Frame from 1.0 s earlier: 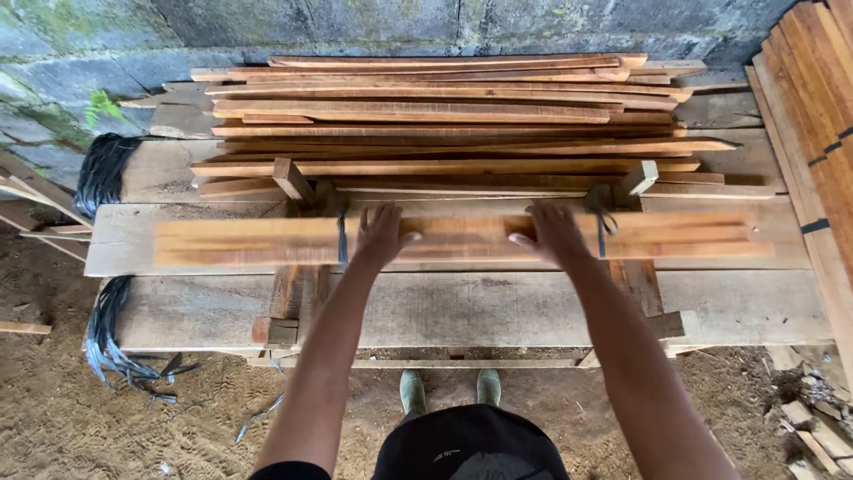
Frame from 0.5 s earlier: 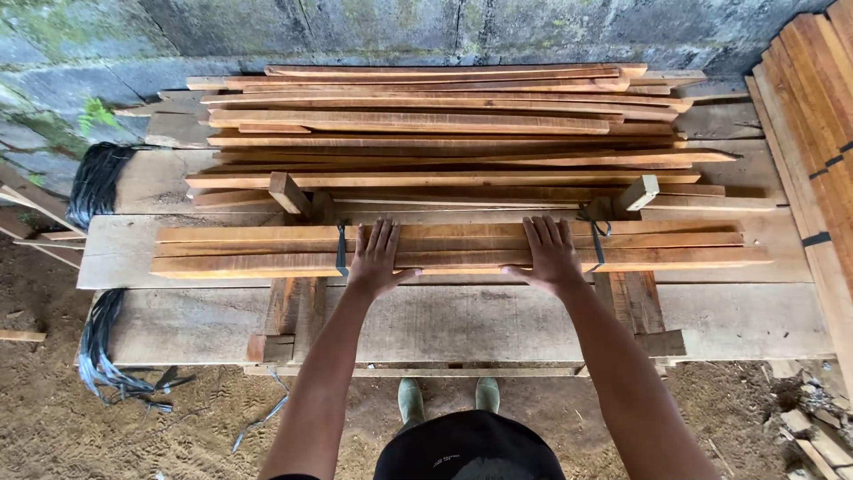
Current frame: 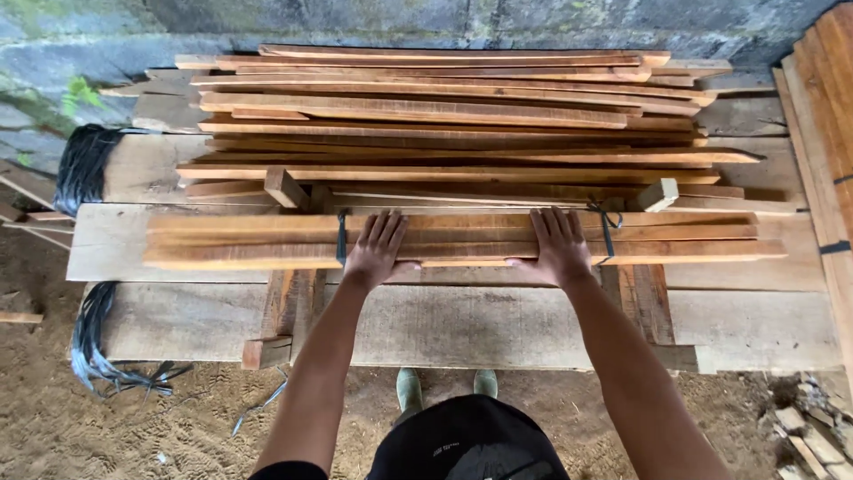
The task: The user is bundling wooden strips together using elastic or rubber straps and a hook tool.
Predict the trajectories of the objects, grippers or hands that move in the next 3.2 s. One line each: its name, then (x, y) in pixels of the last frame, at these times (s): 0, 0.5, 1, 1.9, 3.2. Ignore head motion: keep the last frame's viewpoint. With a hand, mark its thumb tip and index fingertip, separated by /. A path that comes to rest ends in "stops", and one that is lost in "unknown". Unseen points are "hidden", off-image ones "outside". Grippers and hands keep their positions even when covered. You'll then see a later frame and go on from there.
tied bundle of wooden strips: (464, 240) (466, 237) (474, 236) (480, 242) (593, 258)
left hand: (419, 266)/(407, 217) (418, 260)/(410, 214) (435, 256)/(436, 271) (394, 246)/(393, 260) (475, 197)/(469, 196)
right hand: (512, 258)/(532, 210) (513, 261)/(535, 213) (503, 207)/(510, 208) (471, 234)/(503, 240) (607, 314)/(682, 289)

